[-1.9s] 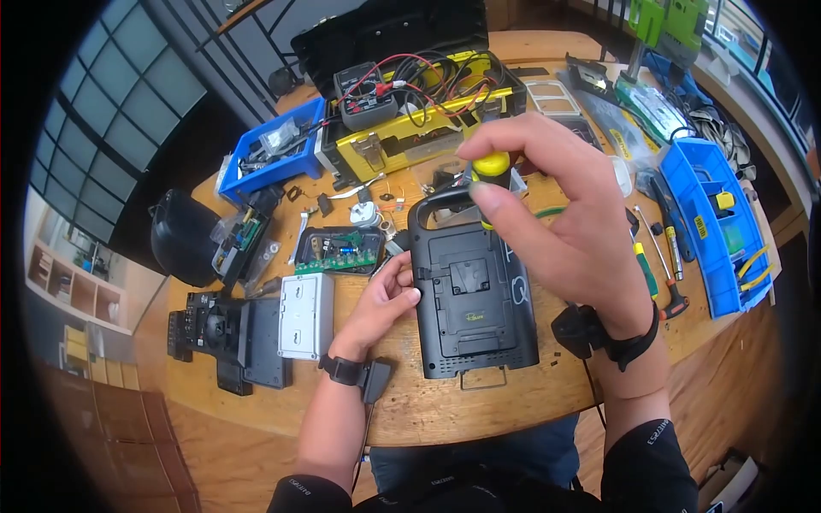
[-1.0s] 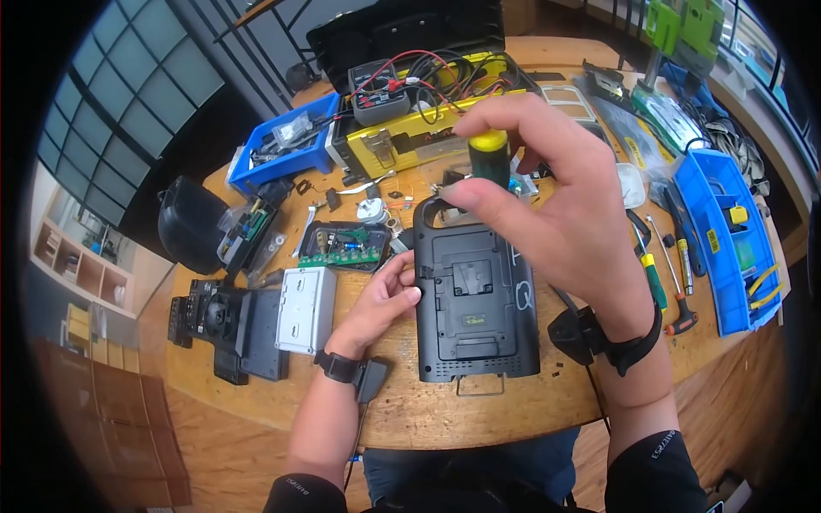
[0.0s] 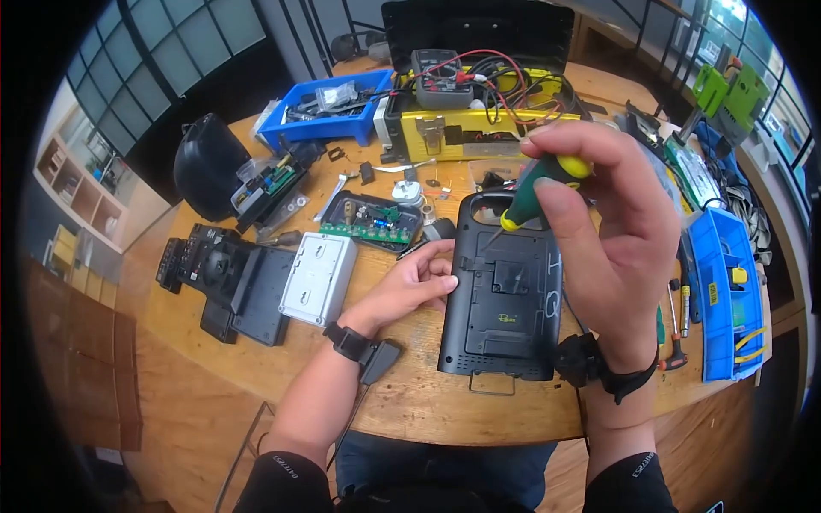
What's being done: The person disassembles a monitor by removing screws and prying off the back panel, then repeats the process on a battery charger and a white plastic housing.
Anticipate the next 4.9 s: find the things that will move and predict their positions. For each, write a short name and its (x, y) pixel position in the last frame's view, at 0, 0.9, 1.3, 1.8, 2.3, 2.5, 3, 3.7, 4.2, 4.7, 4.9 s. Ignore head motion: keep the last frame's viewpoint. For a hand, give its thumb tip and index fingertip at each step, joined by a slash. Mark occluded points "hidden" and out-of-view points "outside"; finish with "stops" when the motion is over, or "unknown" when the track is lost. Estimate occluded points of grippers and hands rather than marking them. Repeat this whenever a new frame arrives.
green and yellow screwdriver: (523, 205) (499, 230) (492, 232) (493, 232) (496, 224) (492, 232) (495, 232) (584, 198) (569, 205) stops
right hand: (538, 190)/(532, 143) (502, 216)/(496, 175) (480, 226)/(492, 164) (493, 227)/(490, 182) (490, 229)/(490, 181) (489, 233)/(482, 180) (489, 231)/(490, 183) (603, 160)/(598, 124) (580, 168)/(571, 135) (577, 171)/(569, 137) unknown

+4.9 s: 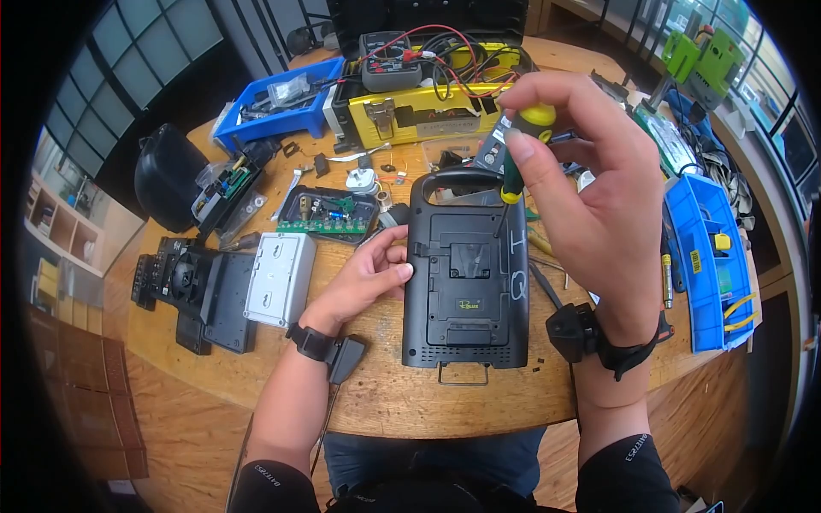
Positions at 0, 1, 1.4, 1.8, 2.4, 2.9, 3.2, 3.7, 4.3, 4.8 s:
green and yellow screwdriver: (514, 180) (508, 188) (503, 188) (506, 186) (503, 175) (434, 209) (435, 211) (428, 220) (431, 221) (433, 210)

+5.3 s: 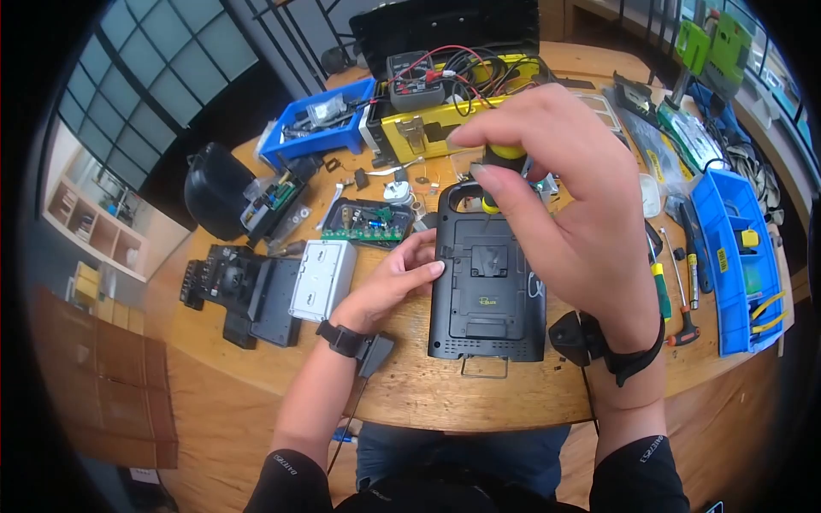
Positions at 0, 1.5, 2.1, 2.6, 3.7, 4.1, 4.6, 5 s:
black battery charger: (489, 276) (484, 276) (481, 273) (489, 271) (491, 267) (488, 265) (350, 267) (187, 317)
green and yellow screwdriver: (493, 190) (586, 206) (588, 207) (584, 207) (557, 205) (561, 207) (586, 193) (565, 203)
left hand: (440, 262)/(443, 233) (498, 281)/(446, 204) (479, 268)/(426, 197) (524, 287)/(473, 216) (485, 282)/(480, 277) (476, 279)/(473, 278) (317, 282)/(340, 274) (166, 314)/(187, 308)
right hand: (499, 173)/(471, 140) (592, 149)/(585, 109) (593, 145)/(590, 106) (590, 147)/(583, 109) (569, 154)/(548, 115) (575, 156)/(549, 113) (618, 144)/(597, 90) (594, 147)/(575, 104)

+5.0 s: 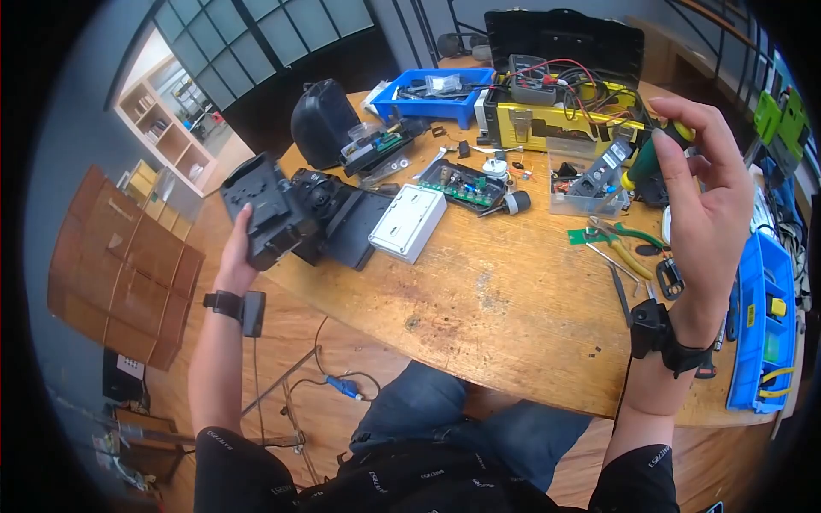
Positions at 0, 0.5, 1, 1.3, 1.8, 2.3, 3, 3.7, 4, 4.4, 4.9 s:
black battery charger: (267, 212) (248, 236) (262, 235) stops
green and yellow screwdriver: (641, 165) (611, 163) (588, 162) (602, 156) (603, 158) (583, 198) (576, 260) stops
small white rounded plastic cover: (676, 229) (676, 229) (676, 229) (676, 229) (676, 229) (676, 229) (676, 229) (685, 232) (687, 231) (713, 244) (707, 236)
left hand: (248, 203)/(267, 206) (233, 230)/(249, 234) (242, 225)/(265, 245) (235, 232)/(259, 259) (223, 202)/(229, 206) (566, 193)/(600, 222) (579, 245)/(575, 264) (589, 252)/(578, 265) (591, 254)/(575, 267) (590, 256)/(582, 268) (592, 253)/(575, 269)
right hand: (662, 136)/(654, 107) (630, 142)/(621, 112) (610, 145)/(599, 119) (619, 135)/(610, 107) (613, 138)/(612, 110) (580, 224)/(602, 212) (611, 317)/(620, 304) (689, 252)/(701, 232) (690, 232)/(707, 233) (716, 248)/(734, 257) (671, 276)/(679, 259)

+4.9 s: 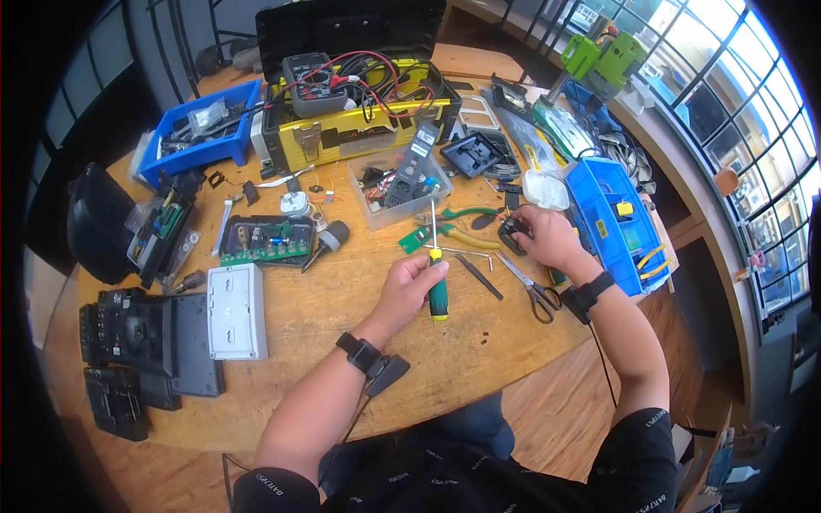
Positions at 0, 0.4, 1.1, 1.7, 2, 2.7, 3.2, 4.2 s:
green and yellow screwdriver: (437, 276) (438, 275) (438, 275) (439, 276) (440, 276) (439, 275) (440, 275) (425, 239)
small black plastic frame: (514, 233) (491, 232) (518, 231) stops
black plastic casing shell: (471, 154) (471, 154) (471, 154) (470, 153) (502, 132) (503, 150) stops
left hand: (445, 262)/(434, 284) (445, 264)/(441, 284) (448, 264)/(440, 285) (448, 266)/(440, 284) (448, 266)/(442, 284) (447, 265)/(441, 283) (449, 265)/(444, 283) (433, 230)/(434, 252)
right hand: (517, 235)/(518, 217) (497, 219)/(486, 226) (523, 224)/(530, 210) (466, 182)/(471, 165) (508, 161)/(508, 153) (518, 174)/(514, 164) (457, 189)/(455, 169) (446, 221)/(438, 206)

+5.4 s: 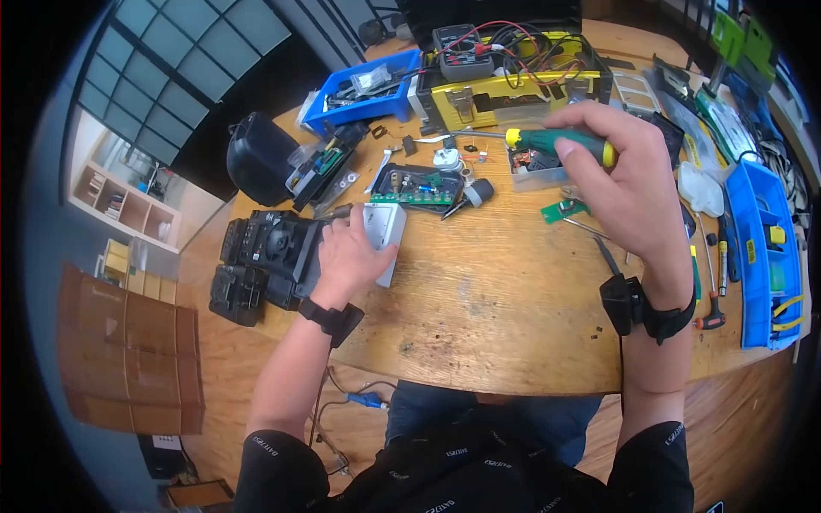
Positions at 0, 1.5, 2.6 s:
green and yellow screwdriver: (534, 140) (530, 161) (531, 239)
white rectangular plastic housing: (380, 241) (396, 261) (438, 267)
left hand: (391, 249)/(355, 205) (407, 270)/(374, 215) (457, 273)/(410, 217)
right hand: (565, 143)/(556, 126) (553, 163)/(547, 147) (541, 248)/(543, 233)

